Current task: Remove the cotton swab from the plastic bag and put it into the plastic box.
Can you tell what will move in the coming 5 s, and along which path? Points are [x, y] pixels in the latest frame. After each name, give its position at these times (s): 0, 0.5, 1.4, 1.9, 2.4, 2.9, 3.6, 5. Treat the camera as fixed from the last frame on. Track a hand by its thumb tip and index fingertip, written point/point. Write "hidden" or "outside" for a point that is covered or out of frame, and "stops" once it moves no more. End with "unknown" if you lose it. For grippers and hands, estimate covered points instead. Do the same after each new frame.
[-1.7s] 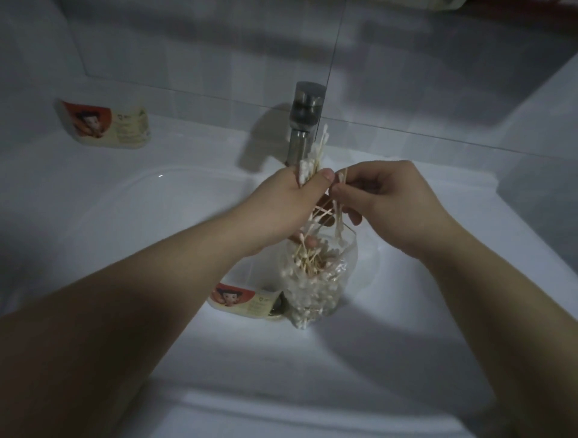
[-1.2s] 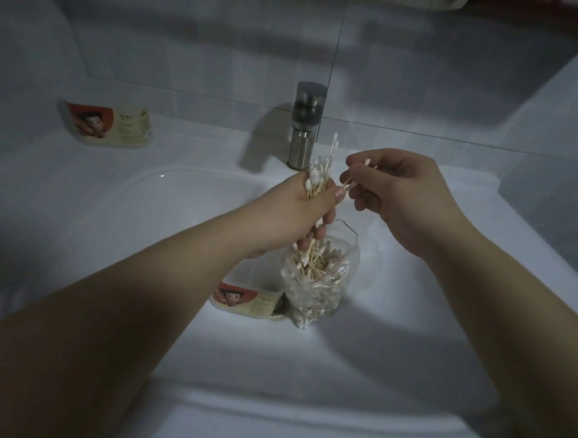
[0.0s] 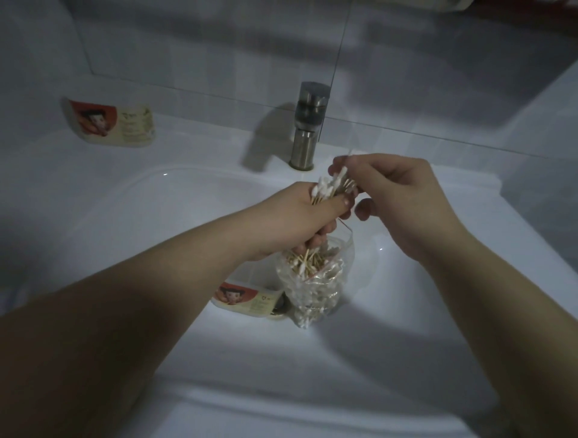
bunch of cotton swabs: [325, 200] [328, 201] [300, 163] [306, 169] [319, 192] [311, 200] [312, 199] [276, 179]
clear plastic bag of cotton swabs: [314, 280] [314, 280] [314, 280] [314, 280] [314, 280] [314, 280] [314, 280] [302, 290]
left hand: [350, 194]/[344, 218] [349, 201]/[345, 221] [315, 155]/[326, 166] [333, 158]/[327, 175] [343, 194]/[350, 199] [337, 192]/[343, 198] [336, 195]/[342, 199] [297, 160]/[293, 167]
right hand: [351, 163]/[336, 163] [380, 145]/[370, 148] [314, 218]/[326, 232] [328, 186]/[339, 207] [318, 218]/[330, 135] [303, 245]/[304, 161] [297, 239]/[304, 156] [282, 278]/[290, 270]

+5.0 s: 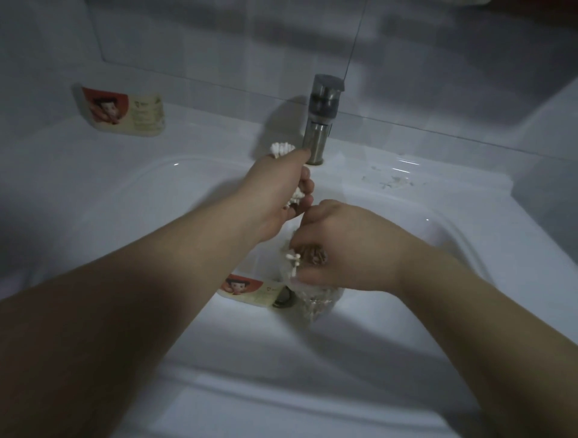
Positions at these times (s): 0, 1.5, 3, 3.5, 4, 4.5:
bunch of cotton swabs: [288, 172] [315, 173] [329, 184] [329, 176] [299, 156] [317, 165]
clear plastic bag of cotton swabs: [313, 284] [319, 271] stops
left hand: [309, 154]/[306, 160] [332, 153]/[335, 174] [357, 180]/[353, 201] [347, 173]/[348, 186] [315, 131]/[319, 145] [346, 159]/[336, 173]
right hand: [292, 271]/[299, 263] [358, 183]/[352, 179] [366, 166]/[365, 154] [355, 167]/[339, 147] [311, 214]/[320, 231] [327, 191]/[333, 214]

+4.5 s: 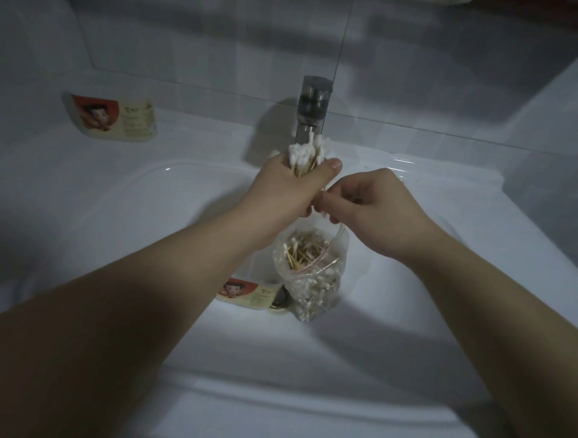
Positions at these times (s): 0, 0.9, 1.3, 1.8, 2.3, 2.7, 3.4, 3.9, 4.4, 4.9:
bunch of cotton swabs: [307, 166] [306, 179] [295, 162] [305, 166] [306, 156] [308, 158] [310, 171] [320, 184] [308, 176] [314, 173]
left hand: [335, 159]/[325, 174] [332, 156]/[338, 170] [312, 139]/[315, 154] [327, 146]/[328, 157] [326, 139]/[325, 150] [328, 142]/[326, 154] [329, 153]/[331, 164] [349, 192]/[355, 191] [327, 176]/[329, 175] [339, 172]/[342, 182]
right hand: [317, 192]/[324, 214] [318, 209]/[323, 143] [310, 250]/[311, 239] [305, 253]/[318, 263] [320, 238]/[312, 239] [317, 231]/[320, 246] [344, 177]/[341, 184] [348, 166]/[339, 171] [357, 165]/[343, 173] [344, 174]/[335, 178]

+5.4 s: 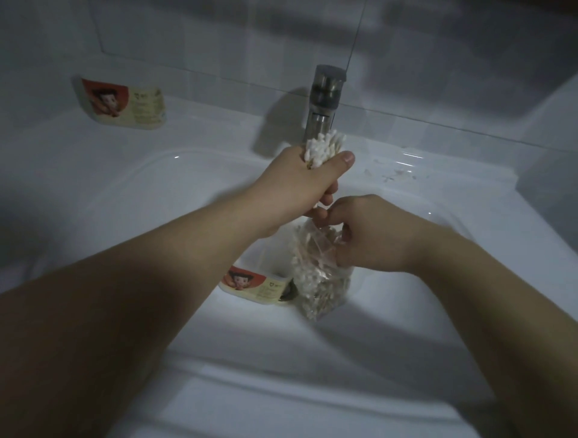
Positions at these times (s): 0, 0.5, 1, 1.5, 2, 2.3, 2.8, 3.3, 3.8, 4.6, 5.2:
bunch of cotton swabs: [322, 160] [327, 160] [320, 159] [318, 159] [325, 177] [324, 173] [311, 169] [314, 160] [319, 159] [318, 153] [323, 161]
left hand: [349, 151]/[337, 171] [355, 154]/[345, 170] [343, 150]/[336, 164] [342, 149]/[340, 156] [350, 168]/[350, 183] [341, 173]/[337, 186] [344, 163]/[333, 172] [331, 160]/[334, 165] [337, 163]/[336, 173] [336, 153]/[336, 161] [339, 164]/[338, 177]
right hand: [323, 250]/[310, 235] [323, 240]/[314, 243] [351, 204]/[334, 203] [371, 179]/[366, 174] [364, 180]/[361, 170] [374, 176]/[371, 168] [371, 180]/[360, 174] [364, 183]/[355, 172] [371, 171]/[362, 161] [309, 252]/[317, 243] [335, 218]/[327, 231]

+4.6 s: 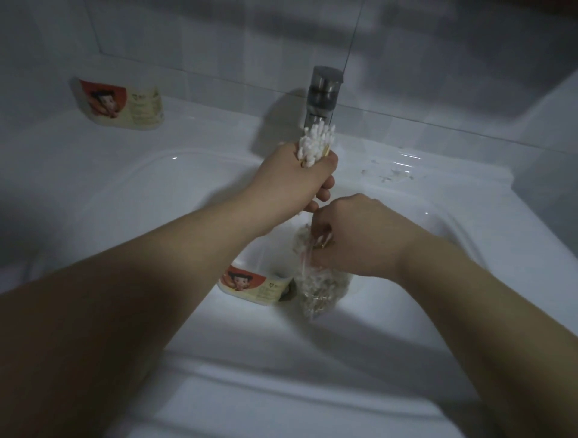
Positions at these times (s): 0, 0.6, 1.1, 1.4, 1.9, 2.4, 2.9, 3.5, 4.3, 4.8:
bunch of cotton swabs: [315, 154] [321, 162] [323, 180] [315, 165] [307, 142] [315, 163] [312, 161] [317, 166] [311, 157] [321, 166]
clear plastic bag of cotton swabs: [321, 275] [329, 268] [330, 267] [333, 259] stops
left hand: [334, 154]/[333, 162] [336, 164]/[335, 178] [324, 190]/[306, 201] [323, 170]/[315, 185] [324, 138]/[326, 148] [342, 156]/[340, 158] [334, 153]/[337, 158] [339, 157]/[342, 168] [336, 145]/[336, 155] [338, 183]/[343, 177]
right hand: [307, 252]/[315, 244] [333, 219]/[324, 231] [337, 227]/[329, 234] [345, 195]/[344, 195] [360, 169]/[360, 176] [366, 160]/[367, 167] [373, 151]/[372, 157] [388, 138]/[386, 143] [361, 157]/[361, 162] [372, 146]/[369, 150]

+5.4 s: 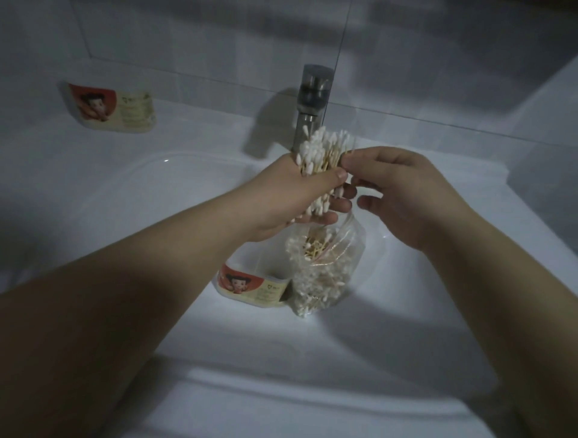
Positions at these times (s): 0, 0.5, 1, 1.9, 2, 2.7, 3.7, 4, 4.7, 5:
bunch of cotton swabs: [321, 169] [319, 177] [323, 188] [321, 187] [315, 178] [313, 179] [312, 186] [316, 188] [317, 187] [299, 179]
left hand: [342, 173]/[353, 174] [340, 186]/[344, 189] [344, 196]/[346, 203] [343, 190]/[342, 198] [342, 175]/[344, 178] [341, 173]/[350, 169] [337, 190]/[351, 182] [341, 192]/[353, 189] [341, 199]/[351, 193] [324, 178]/[328, 167]
right hand: [342, 164]/[341, 165] [347, 158]/[327, 144] [349, 170]/[326, 157] [389, 131]/[394, 108] [373, 139]/[376, 115] [309, 218]/[317, 137] [296, 234]/[308, 143] [297, 238]/[305, 134] [302, 233]/[305, 146] [312, 200]/[320, 137]

